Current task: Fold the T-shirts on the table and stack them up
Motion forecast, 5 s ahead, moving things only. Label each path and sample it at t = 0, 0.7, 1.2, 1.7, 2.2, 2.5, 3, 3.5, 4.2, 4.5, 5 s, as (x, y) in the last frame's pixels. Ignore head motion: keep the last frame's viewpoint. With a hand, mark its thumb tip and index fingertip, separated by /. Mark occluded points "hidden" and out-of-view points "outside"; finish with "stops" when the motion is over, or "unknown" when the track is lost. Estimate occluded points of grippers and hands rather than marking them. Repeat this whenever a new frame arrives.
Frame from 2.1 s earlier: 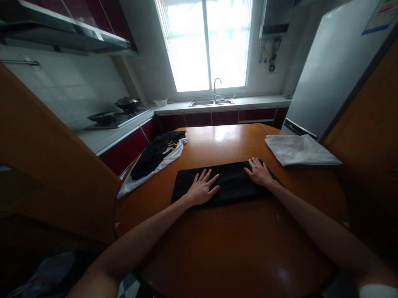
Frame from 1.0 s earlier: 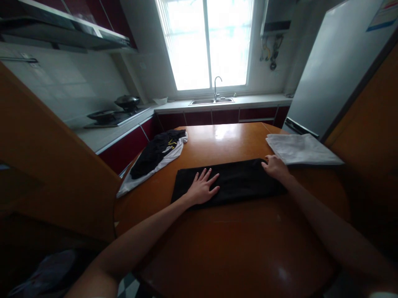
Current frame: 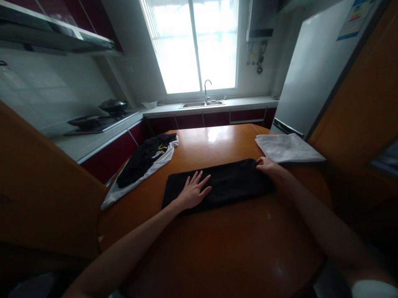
plain black T-shirt: (220, 184) (220, 184) (216, 185) (215, 184) (225, 179) (229, 176) (230, 181) (243, 177) (247, 176) stops
left hand: (210, 187)/(209, 176) (172, 181)/(164, 185) (173, 183)/(169, 179) (187, 175)/(183, 161) (209, 184)/(208, 172) (210, 188)/(211, 171) (206, 182)/(208, 176) (209, 187)/(213, 185) (221, 195)/(227, 187) (233, 199)/(237, 194) (233, 194)/(235, 194)
right hand: (256, 169)/(255, 164) (241, 166)/(240, 167) (232, 173)/(231, 176) (216, 187)/(213, 187) (209, 190)/(206, 191) (213, 184)/(216, 187) (237, 170)/(233, 168) (256, 162)/(252, 159) (257, 163)/(255, 160) (257, 163)/(254, 161) (256, 164)/(252, 162)

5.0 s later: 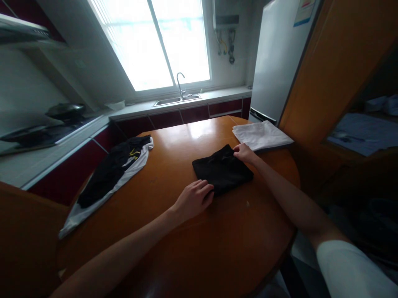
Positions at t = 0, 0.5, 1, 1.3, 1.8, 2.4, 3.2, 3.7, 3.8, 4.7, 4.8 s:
plain black T-shirt: (222, 170) (220, 172) (216, 175) stops
left hand: (212, 191)/(215, 190) (224, 176)/(222, 163) (214, 169)/(211, 159) (212, 169)/(209, 160) (208, 197)/(218, 188) (204, 197)/(220, 181) (217, 178)/(214, 163) unknown
right hand: (234, 156)/(231, 154) (226, 155)/(223, 148) unknown

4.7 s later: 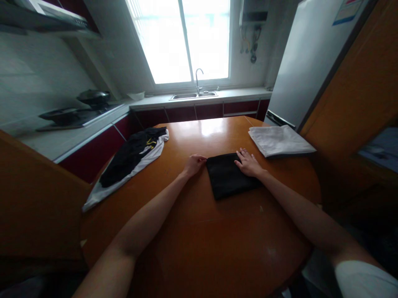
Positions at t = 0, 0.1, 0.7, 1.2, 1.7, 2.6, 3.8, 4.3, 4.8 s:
plain black T-shirt: (231, 175) (231, 175) (231, 175) (231, 175) (231, 175) (238, 173) (242, 166) (264, 137) (283, 113)
left hand: (205, 160)/(207, 160) (206, 160)/(207, 160) (205, 161)/(206, 162) (203, 160)/(204, 162) (223, 171)/(224, 161) (216, 161)/(219, 158) (213, 160)/(213, 152) stops
right hand: (235, 161)/(237, 152) (235, 161)/(237, 152) (235, 161)/(237, 152) (235, 161)/(236, 152) (235, 161)/(237, 151) (246, 163)/(251, 163) (252, 147)/(250, 148) unknown

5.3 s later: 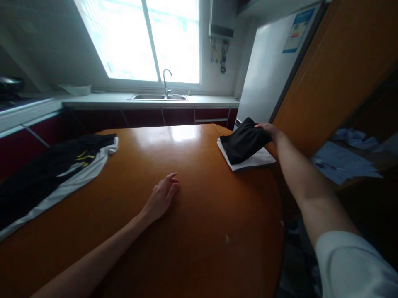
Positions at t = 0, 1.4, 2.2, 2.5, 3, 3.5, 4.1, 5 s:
left hand: (175, 183)/(176, 175) (178, 185)/(180, 177) (179, 185)/(180, 174) (179, 186)/(180, 175) (178, 188)/(179, 177) (179, 189)/(180, 176) (180, 188)/(182, 180) (178, 191)/(180, 187)

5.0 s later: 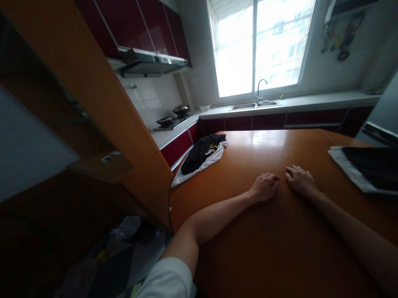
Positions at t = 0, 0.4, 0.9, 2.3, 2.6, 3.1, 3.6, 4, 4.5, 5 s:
black T-shirt with yellow print: (201, 153) (201, 153) (201, 153) (204, 148) (205, 145) (223, 150) (236, 157) (257, 159) (267, 160) (279, 162)
white T-shirt: (202, 166) (202, 166) (202, 166) (202, 166) (202, 166) (202, 166) (202, 166) (202, 166) (202, 166) (191, 171)
left hand: (279, 182)/(280, 181) (274, 176)/(277, 177) (226, 146)/(228, 145) (199, 158)/(198, 155) (196, 145)/(195, 142) (246, 151)/(245, 145) (219, 153)/(221, 149) (211, 153)/(210, 149) (221, 154)/(220, 150) (216, 156)/(212, 150)
right hand: (287, 173)/(288, 169) (286, 173)/(287, 169) (285, 172)/(285, 168) (286, 173)/(286, 169) (286, 173)/(287, 169) (288, 172)/(288, 166) (262, 181)/(257, 177) (304, 166)/(307, 170) (273, 173)/(270, 168) (303, 164)/(302, 167)

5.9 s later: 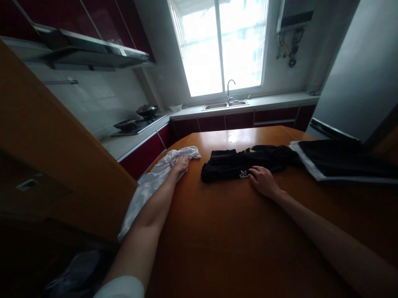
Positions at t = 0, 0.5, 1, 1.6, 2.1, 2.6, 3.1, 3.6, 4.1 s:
black T-shirt with yellow print: (248, 161) (246, 161) (246, 177) (248, 177) (243, 168) (237, 166) (248, 181) (237, 139) (238, 106)
white T-shirt: (155, 177) (162, 171) stops
left hand: (190, 159)/(189, 157) (210, 157)/(210, 151) (224, 179)/(223, 177) (235, 169)/(233, 172) (227, 130)/(223, 139) (200, 115)/(198, 122) (198, 167)/(204, 153) (204, 126)/(199, 126) (196, 110)/(191, 109)
right hand: (249, 174)/(248, 171) (251, 175)/(248, 173) (270, 167)/(266, 170) (244, 202)/(247, 187) (244, 178)/(256, 161) (260, 166)/(259, 169) (295, 170)/(289, 166) (279, 120)/(277, 115) (290, 89)/(282, 85)

